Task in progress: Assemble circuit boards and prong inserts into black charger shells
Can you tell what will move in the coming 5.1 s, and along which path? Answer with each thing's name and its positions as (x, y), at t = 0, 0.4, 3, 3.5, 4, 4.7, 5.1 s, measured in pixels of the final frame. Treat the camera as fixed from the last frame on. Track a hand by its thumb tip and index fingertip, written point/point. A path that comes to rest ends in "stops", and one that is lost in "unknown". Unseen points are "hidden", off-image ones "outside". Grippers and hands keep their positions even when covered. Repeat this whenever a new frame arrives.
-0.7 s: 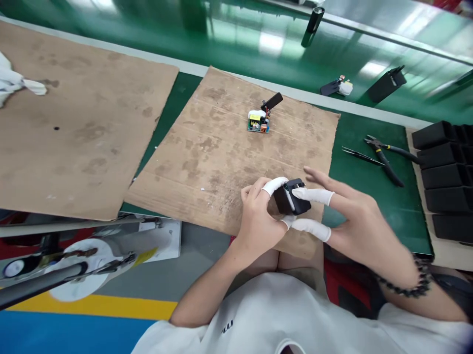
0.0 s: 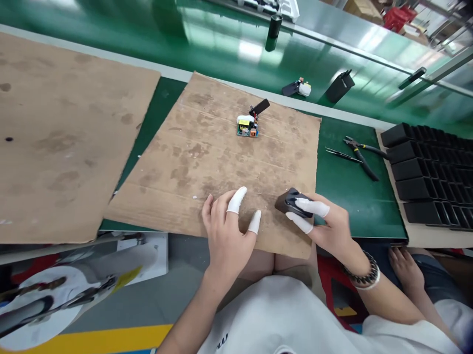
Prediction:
row of black charger shells: (440, 213) (440, 213) (440, 213) (437, 221) (433, 231) (108, 125) (186, 138)
black charger shell: hidden hidden hidden hidden (378, 211) (57, 184) (154, 184)
black charger shell: hidden hidden hidden hidden outside (120, 23) (219, 64)
left hand: (254, 208)/(247, 189) (272, 217)/(264, 190) unknown
right hand: (299, 213)/(301, 203) (289, 208)/(294, 198) outside unknown

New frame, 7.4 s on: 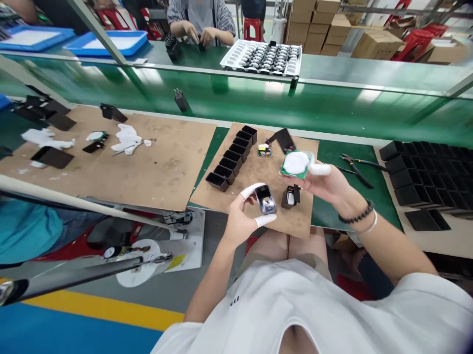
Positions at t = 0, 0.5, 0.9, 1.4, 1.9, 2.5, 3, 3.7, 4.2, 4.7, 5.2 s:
green circuit board with wired prong insert: (296, 164) (341, 229) (360, 252) (356, 264) (354, 264) (335, 246) (338, 237) (353, 227) (364, 220) (348, 237) (337, 242)
black charger shell: (265, 200) (303, 218) (314, 230) (313, 238) (314, 240) (305, 235) (305, 232) (290, 219) (308, 227) (306, 228) (303, 232)
left hand: (275, 214)/(261, 186) (304, 229)/(312, 197) (322, 240)/(329, 208) (332, 253)/(329, 214) (334, 255)/(331, 217) (313, 245)/(316, 216) (312, 242)/(311, 211) (296, 231)/(293, 201) (316, 251)/(308, 208) (314, 241)/(318, 207) (307, 243)/(320, 215)
right hand: (299, 169)/(288, 161) (326, 248)/(339, 212) (343, 269)/(364, 226) (341, 275)/(357, 235) (344, 273)/(350, 237) (320, 259)/(337, 231) (324, 254)/(340, 227) unknown

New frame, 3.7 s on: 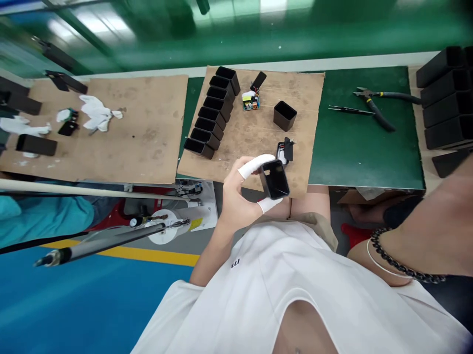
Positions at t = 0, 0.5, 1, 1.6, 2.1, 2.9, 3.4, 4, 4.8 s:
green circuit board with wired prong insert: (336, 183) (358, 171) (321, 197) (308, 202) (300, 205) (293, 206) (298, 190) (308, 172) (313, 167)
black charger shell: (274, 180) (292, 188) (285, 189) (281, 195) (276, 197) (280, 200) (290, 190) (299, 173) (305, 172)
left hand: (282, 193)/(275, 158) (301, 213)/(291, 164) (298, 203)/(298, 161) (290, 205)/(298, 171) (288, 208)/(290, 173) (290, 212)/(282, 174) (302, 205)/(298, 174) (301, 184)/(308, 158) (306, 182)/(307, 156)

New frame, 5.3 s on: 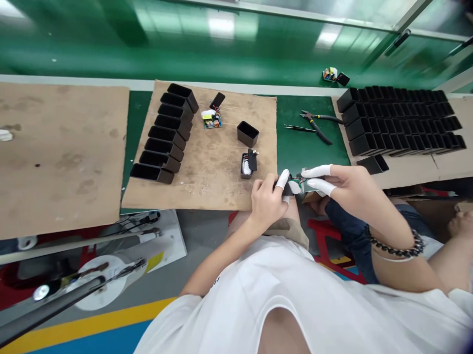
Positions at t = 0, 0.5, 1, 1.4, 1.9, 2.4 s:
black charger with prong insert: (248, 164) (248, 164) (248, 164) (233, 159) (217, 158) (217, 158)
black charger shell: (287, 186) (274, 182) (275, 178) (271, 172) (268, 183) (267, 186)
left hand: (278, 192)/(286, 172) (272, 191)/(269, 169) (247, 192)/(232, 170) (241, 170)/(230, 144) (282, 192)/(261, 165) (292, 193)/(260, 166)
right hand: (308, 183)/(301, 178) (273, 192)/(274, 186) (276, 181)/(276, 175) (268, 178)/(266, 175) (274, 176)/(274, 180) (276, 186)/(276, 191)

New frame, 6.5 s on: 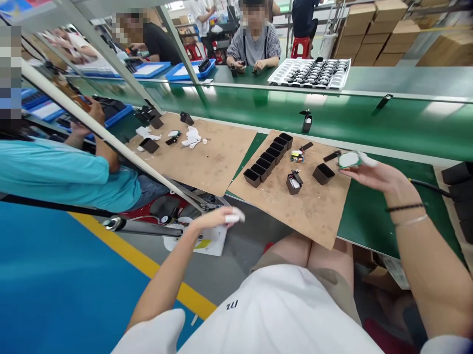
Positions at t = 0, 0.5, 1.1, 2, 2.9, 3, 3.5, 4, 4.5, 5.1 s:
black charger shell: (252, 177) (260, 190) (291, 203) (317, 227) (314, 232) (313, 232) (306, 230) (306, 245) (309, 245) (313, 211)
green circuit board with wired prong insert: (349, 160) (361, 229) (342, 223) (347, 235) (338, 240) (336, 239) (311, 228) (309, 235) (312, 233) hidden
left hand: (240, 195)/(240, 193) (270, 194)/(258, 183) (299, 215)/(292, 190) (328, 243)/(342, 209) (324, 245)/(340, 216) (327, 248)/(336, 215) (317, 249)/(311, 215) (304, 265)/(317, 235) (308, 267)/(318, 239) (310, 220)/(312, 199)
right hand: (350, 155)/(336, 164) (379, 234)/(352, 218) (338, 240)/(338, 212) (341, 255)/(343, 217) (333, 258)/(340, 225) (333, 259)/(338, 225) (318, 250)/(323, 206) (331, 234)/(320, 213) (332, 233)/(326, 223) (317, 213)/(315, 209)

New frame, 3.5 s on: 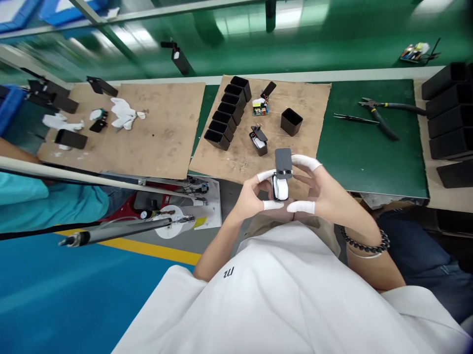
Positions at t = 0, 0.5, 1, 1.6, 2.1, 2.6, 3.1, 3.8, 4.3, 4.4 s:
black charger shell: (279, 189) (278, 205) (281, 204) (287, 166) (299, 160) (290, 166) (290, 171) (288, 174) (291, 178) (291, 180)
green circuit board with wired prong insert: (281, 187) (275, 197) (278, 194) hidden hidden hidden hidden hidden hidden hidden
left hand: (287, 207)/(280, 173) (272, 228)/(288, 193) (276, 228)/(288, 196) (285, 177)/(282, 154) (252, 182)/(247, 171) (289, 188)/(270, 159) (295, 180)/(278, 152) (293, 179)/(276, 155) (291, 182)/(274, 156) (288, 184)/(272, 157)
right hand: (284, 210)/(287, 161) (296, 190)/(281, 171) (298, 189)/(288, 181) (287, 169)/(285, 165) (292, 167)/(291, 160) (285, 170)/(293, 166) (310, 164)/(299, 169) (305, 168)/(298, 169) (297, 159)/(294, 164) (294, 155)/(292, 162)

